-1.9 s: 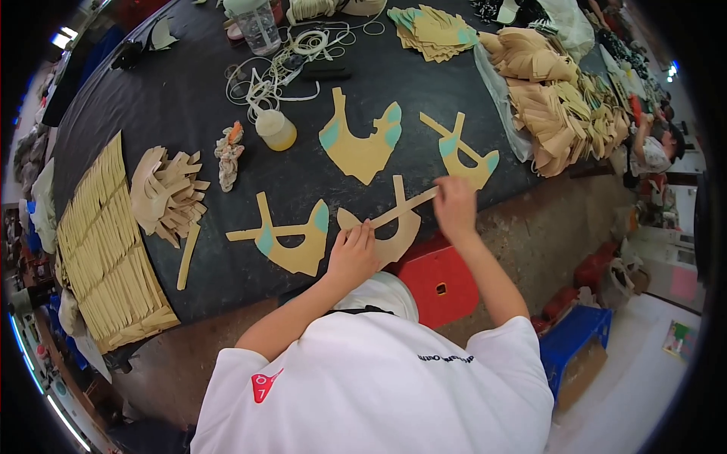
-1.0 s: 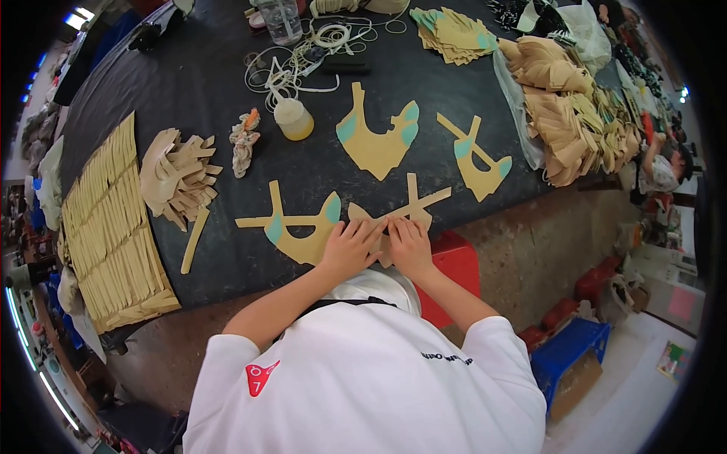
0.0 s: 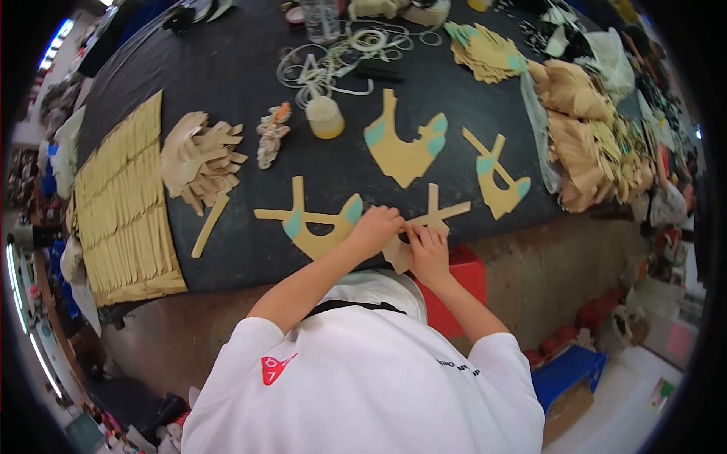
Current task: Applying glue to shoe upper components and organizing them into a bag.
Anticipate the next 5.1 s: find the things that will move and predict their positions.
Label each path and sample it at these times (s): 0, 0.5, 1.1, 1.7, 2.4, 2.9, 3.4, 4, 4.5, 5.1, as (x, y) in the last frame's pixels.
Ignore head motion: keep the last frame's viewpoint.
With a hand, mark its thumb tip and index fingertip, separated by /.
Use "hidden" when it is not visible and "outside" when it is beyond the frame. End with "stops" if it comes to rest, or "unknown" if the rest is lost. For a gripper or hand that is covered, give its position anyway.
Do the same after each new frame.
beige shoe upper with crossed straps: (406, 241) (409, 236) (403, 236) (402, 239) (414, 245) (404, 237) (419, 231) (401, 239) (404, 239) (398, 239)
left hand: (397, 229)/(398, 225) (396, 227)/(396, 222) (394, 223)/(394, 219) (389, 222)/(388, 220) (405, 230)/(406, 229) (394, 228)/(395, 223) (402, 229)/(406, 219) (380, 250)/(389, 235) (382, 251)/(395, 234) (374, 243)/(388, 223)
right hand: (413, 247)/(409, 226) (414, 245)/(408, 224) (414, 244)/(405, 223) (412, 248)/(408, 226) (421, 250)/(418, 228) (410, 245)/(406, 222) (419, 241)/(416, 219) (410, 249)/(407, 230) (407, 232)/(411, 231) (405, 234)/(406, 228)

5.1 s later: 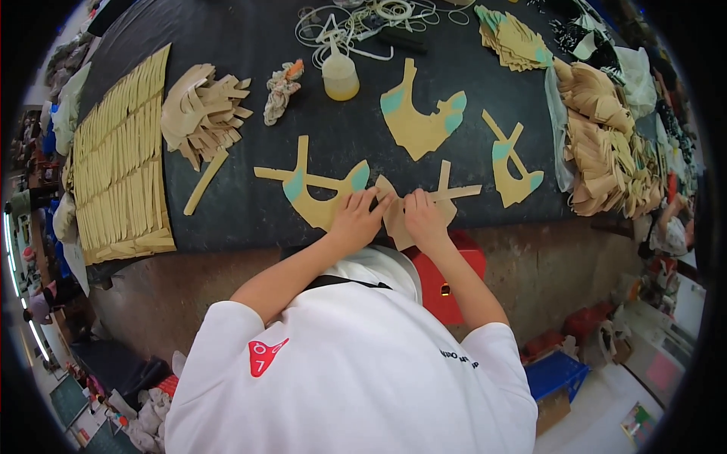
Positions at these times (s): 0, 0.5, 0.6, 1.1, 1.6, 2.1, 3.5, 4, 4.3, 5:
beige shoe upper with crossed straps: (402, 213) (408, 215) (407, 215) (406, 211) (410, 216) (408, 215) (409, 215) (411, 214) (415, 206) (406, 238)
left hand: (376, 215)/(394, 195) (380, 213)/(401, 196) (377, 214)/(399, 196) (381, 231)/(398, 210) (382, 228)/(400, 209) (380, 230)/(401, 210) (385, 228)/(401, 211) (394, 221)/(378, 196) (415, 210)/(394, 185) (418, 240)/(407, 207)
right hand: (410, 210)/(411, 204) (415, 207)/(418, 204) (413, 207)/(417, 203) (411, 211)/(411, 202) (417, 206)/(418, 201) (412, 212)/(412, 204) (413, 211)/(414, 202) (424, 206)/(422, 192) (427, 212)/(426, 206) (436, 240)/(434, 231)

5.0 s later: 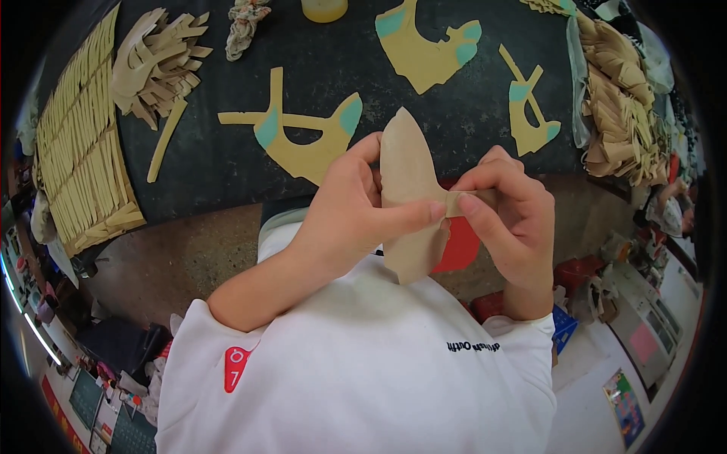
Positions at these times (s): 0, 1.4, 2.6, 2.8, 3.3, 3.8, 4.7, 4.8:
beige shoe upper with crossed straps: (423, 204) (403, 193) (397, 181) stops
left hand: (442, 212)/(421, 159) (422, 203)/(380, 171) (416, 197)/(376, 144) (415, 199)/(377, 151) (415, 200)/(372, 153) (418, 198)/(370, 159) (413, 198)/(373, 149) (414, 197)/(369, 151)
right hand: (463, 209)/(460, 197) (461, 205)/(469, 195) (458, 202)/(468, 189) (448, 193)/(456, 182) (459, 190)/(472, 176) (448, 186)/(455, 169) (452, 195)/(461, 181) (447, 197)/(457, 181)

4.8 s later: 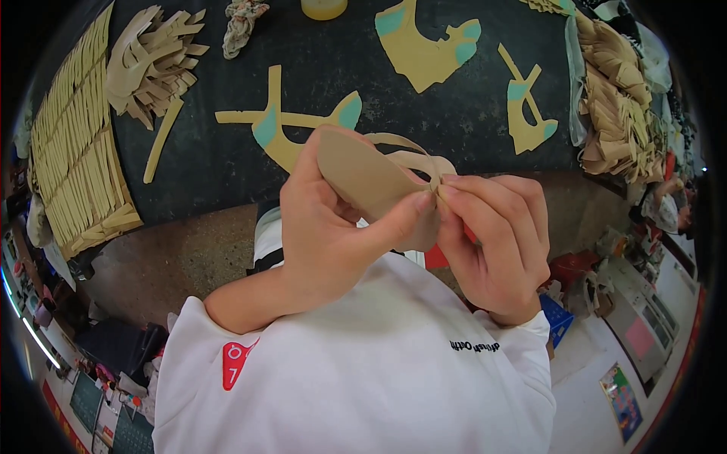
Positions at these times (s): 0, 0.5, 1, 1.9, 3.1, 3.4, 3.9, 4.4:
beige shoe upper with crossed straps: (398, 186) (399, 191) (398, 184) (395, 174) (391, 170) (393, 171) (404, 175) (472, 154)
left hand: (419, 202)/(375, 156) (427, 212)/(388, 162) (418, 192)/(368, 149) (398, 174)/(361, 143) (410, 173)/(362, 151) (420, 183)/(372, 162) (400, 150)/(389, 135) (458, 134)/(460, 120)
right hand: (450, 200)/(461, 185) (457, 194)/(462, 191) (453, 200)/(461, 195) (461, 189)/(468, 188) (452, 185)/(456, 174) (453, 181)/(457, 169) (467, 160)/(454, 173) (522, 159)/(518, 136)

